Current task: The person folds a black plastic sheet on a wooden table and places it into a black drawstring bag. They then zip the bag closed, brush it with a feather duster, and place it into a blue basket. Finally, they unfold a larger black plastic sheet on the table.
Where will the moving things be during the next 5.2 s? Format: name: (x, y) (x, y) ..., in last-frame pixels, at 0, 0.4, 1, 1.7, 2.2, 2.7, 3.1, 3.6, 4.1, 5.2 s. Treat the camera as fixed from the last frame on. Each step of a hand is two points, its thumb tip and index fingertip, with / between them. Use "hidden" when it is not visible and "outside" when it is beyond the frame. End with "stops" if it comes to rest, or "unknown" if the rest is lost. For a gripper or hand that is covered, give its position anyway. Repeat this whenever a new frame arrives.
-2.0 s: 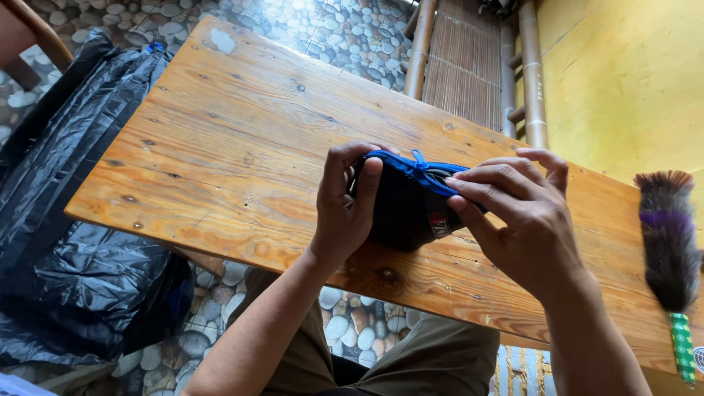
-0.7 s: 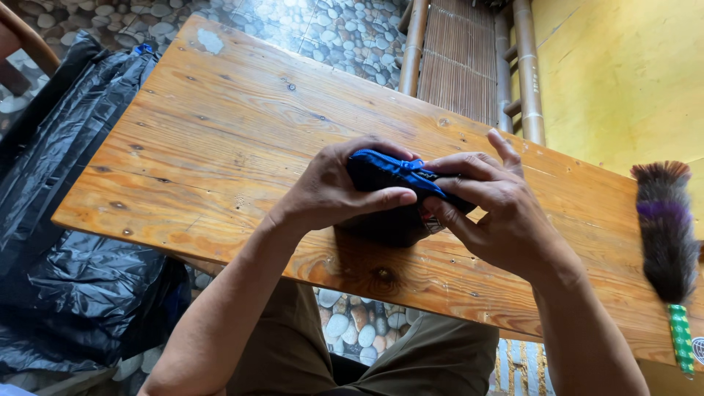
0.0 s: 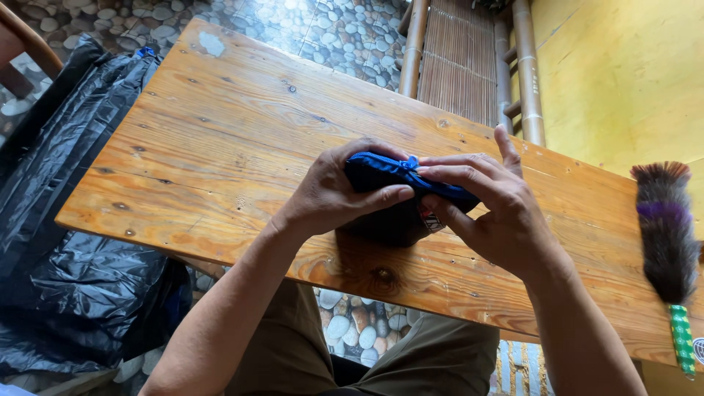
left hand: (406, 192)/(405, 164) (407, 193)/(404, 165) (407, 191)/(405, 162) (408, 188)/(402, 170) (412, 186)/(403, 170) (408, 183)/(402, 172) (410, 184)/(400, 173) (409, 184)/(403, 169) (410, 176)/(403, 166) (425, 210)/(403, 152)
right hand: (426, 202)/(421, 176) (430, 207)/(423, 179) (433, 192)/(420, 180) (429, 186)/(436, 172) (427, 181)/(431, 182) (412, 172)/(407, 161) (414, 163)/(436, 170) (433, 160)/(447, 170) (472, 167)/(478, 170) (456, 209)/(448, 200)

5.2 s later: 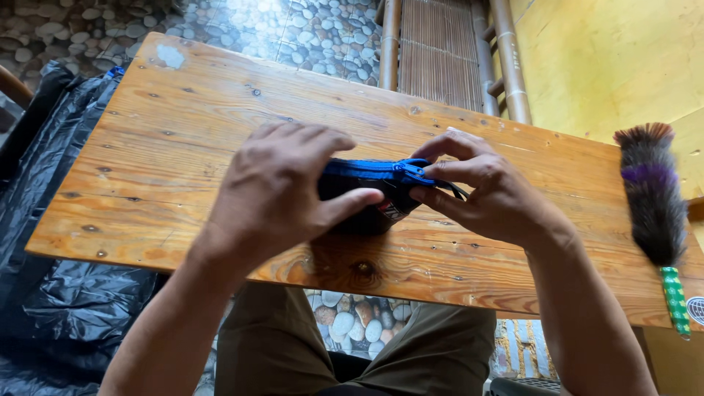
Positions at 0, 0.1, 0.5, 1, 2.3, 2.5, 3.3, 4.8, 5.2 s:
black pouch with blue zipper: (368, 192) (385, 193) (393, 199) (395, 197) (395, 201) (394, 201) (394, 202) (391, 176) (407, 175)
left hand: (379, 200)/(353, 144) (410, 211)/(375, 166) (421, 185)/(390, 170) (409, 182)/(392, 167) (413, 177)/(399, 168) (413, 177)/(397, 171) (408, 175)/(392, 170) (351, 156)/(335, 131) (369, 152)/(347, 146)
right hand: (416, 195)/(407, 187) (416, 196)/(409, 191) (415, 192)/(404, 182) (424, 186)/(438, 171) (420, 174)/(417, 144) (417, 174)/(418, 165) (408, 176)/(420, 171) (450, 170)/(452, 144) (465, 177)/(459, 175)

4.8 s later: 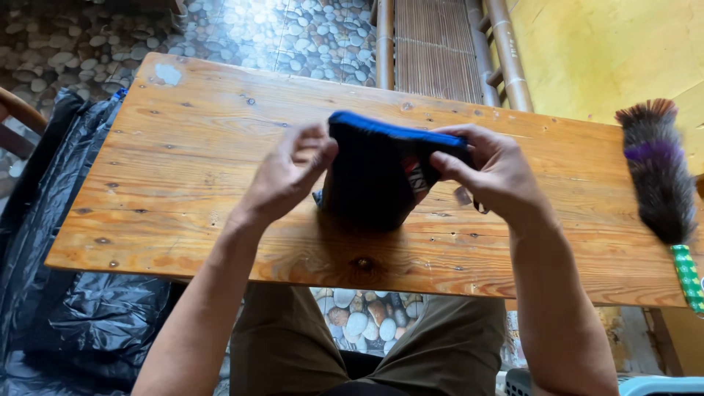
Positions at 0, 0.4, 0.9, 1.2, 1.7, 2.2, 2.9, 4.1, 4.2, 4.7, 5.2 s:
black pouch with blue zipper: (380, 171) (400, 170) (413, 166) (416, 168) (404, 165) (400, 162) (400, 159) (409, 209) (414, 223) (411, 227) (418, 225)
feather duster with green handle: (663, 189) (663, 189) (663, 189) (663, 189) (663, 189) (651, 177) (443, 210) (447, 270) (493, 212) (481, 234) (600, 194)
left hand: (338, 154)/(323, 131) (359, 150)/(340, 146) (378, 117)/(365, 128) (384, 128)/(376, 148) (374, 121)/(366, 132) (360, 119)/(365, 125) (345, 120)/(365, 122) (353, 263)/(374, 269) (370, 262)/(392, 260) (355, 255)/(383, 241) (353, 253)/(389, 229)
right hand: (436, 160)/(436, 134) (458, 167)/(453, 166) (447, 140)/(442, 149) (447, 143)/(445, 153) (533, 143)/(547, 141) (655, 225)/(676, 229) (519, 282)/(505, 244) (558, 324)/(526, 282) (572, 300)/(552, 253) (569, 325)/(551, 278) (627, 260)/(634, 231)

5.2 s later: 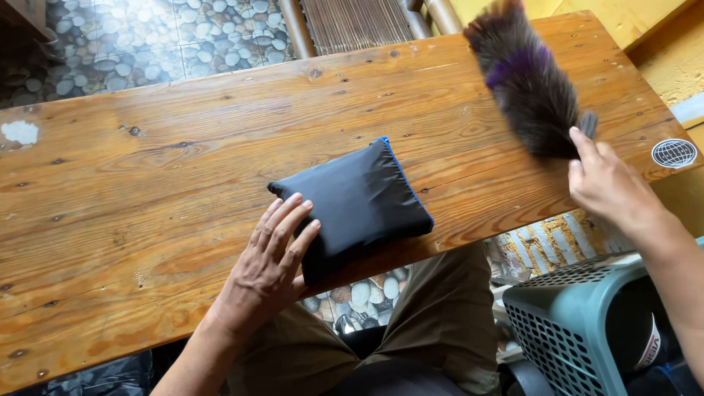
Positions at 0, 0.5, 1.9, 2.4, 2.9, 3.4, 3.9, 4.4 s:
black pouch with blue zipper: (352, 207) (354, 191) outside outside outside (693, 300) hidden hidden
feather duster with green handle: (536, 99) (517, 90) (517, 90) (517, 90) (517, 90) (517, 90) (517, 90) hidden
left hand: (296, 259)/(319, 225) (330, 248)/(315, 194) (703, 331)/(680, 327) outside/(671, 310) outside/(668, 313) outside (346, 251)/(329, 231) (166, 292)/(160, 288)
right hand: (574, 163)/(574, 128) (498, 161)/(501, 103) outside outside outside outside (551, 182)/(546, 162) (219, 291)/(206, 257)

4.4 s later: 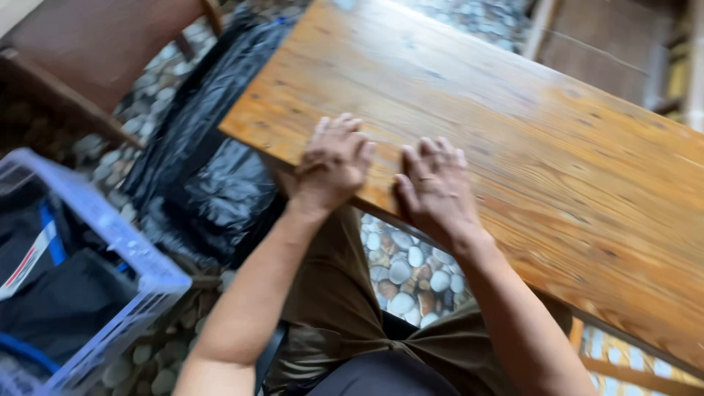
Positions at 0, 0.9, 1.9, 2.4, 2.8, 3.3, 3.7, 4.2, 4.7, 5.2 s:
large black plastic sheet: (220, 165) (220, 165) (220, 165) (215, 143) (207, 125) (206, 104) (206, 110) (216, 116) (177, 127) (163, 40)
left hand: (376, 146)/(367, 143) (333, 144)/(332, 130) (255, 233)/(244, 215) (244, 219)/(240, 217) (209, 191)/(209, 187) (190, 179)/(191, 172) (196, 213)/(197, 203) (218, 231)/(207, 226) (224, 260)/(218, 256) (181, 199)/(175, 193)
right hand: (395, 177)/(404, 149) (346, 166)/(343, 140) (345, 165)/(341, 145) (347, 166)/(341, 145) (346, 164)/(339, 144) (239, 202)/(238, 190) (251, 129)/(278, 143) (263, 130)/(266, 124) (225, 113)/(234, 115) outside

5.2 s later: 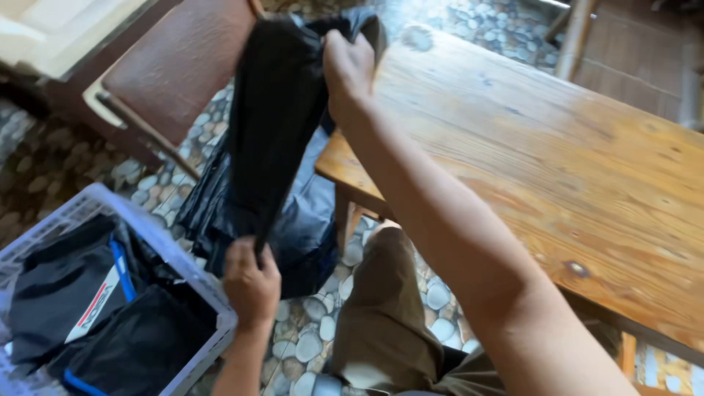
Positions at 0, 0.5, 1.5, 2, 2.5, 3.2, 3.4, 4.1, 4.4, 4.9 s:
feather duster with green handle: hidden hidden outside outside (610, 181) outside (571, 158) outside outside outside
large black plastic sheet: (280, 110) (446, 8) (561, 168) (595, 172) (610, 184) (596, 176) (602, 186) (599, 170) (564, 169) (586, 177)
left hand: (263, 246)/(257, 240) (370, 75)/(374, 61) (464, 98)/(430, 71) (495, 95)/(463, 89) (513, 85)/(475, 74) (488, 79)/(470, 85) (471, 73)/(460, 86) (525, 87)/(501, 62) (528, 99)/(493, 60) (544, 87)/(497, 55)
right hand: (331, 41)/(327, 42) outside outside outside (582, 289)/(584, 244) (686, 316)/(692, 282) (577, 281)/(580, 232) outside outside outside

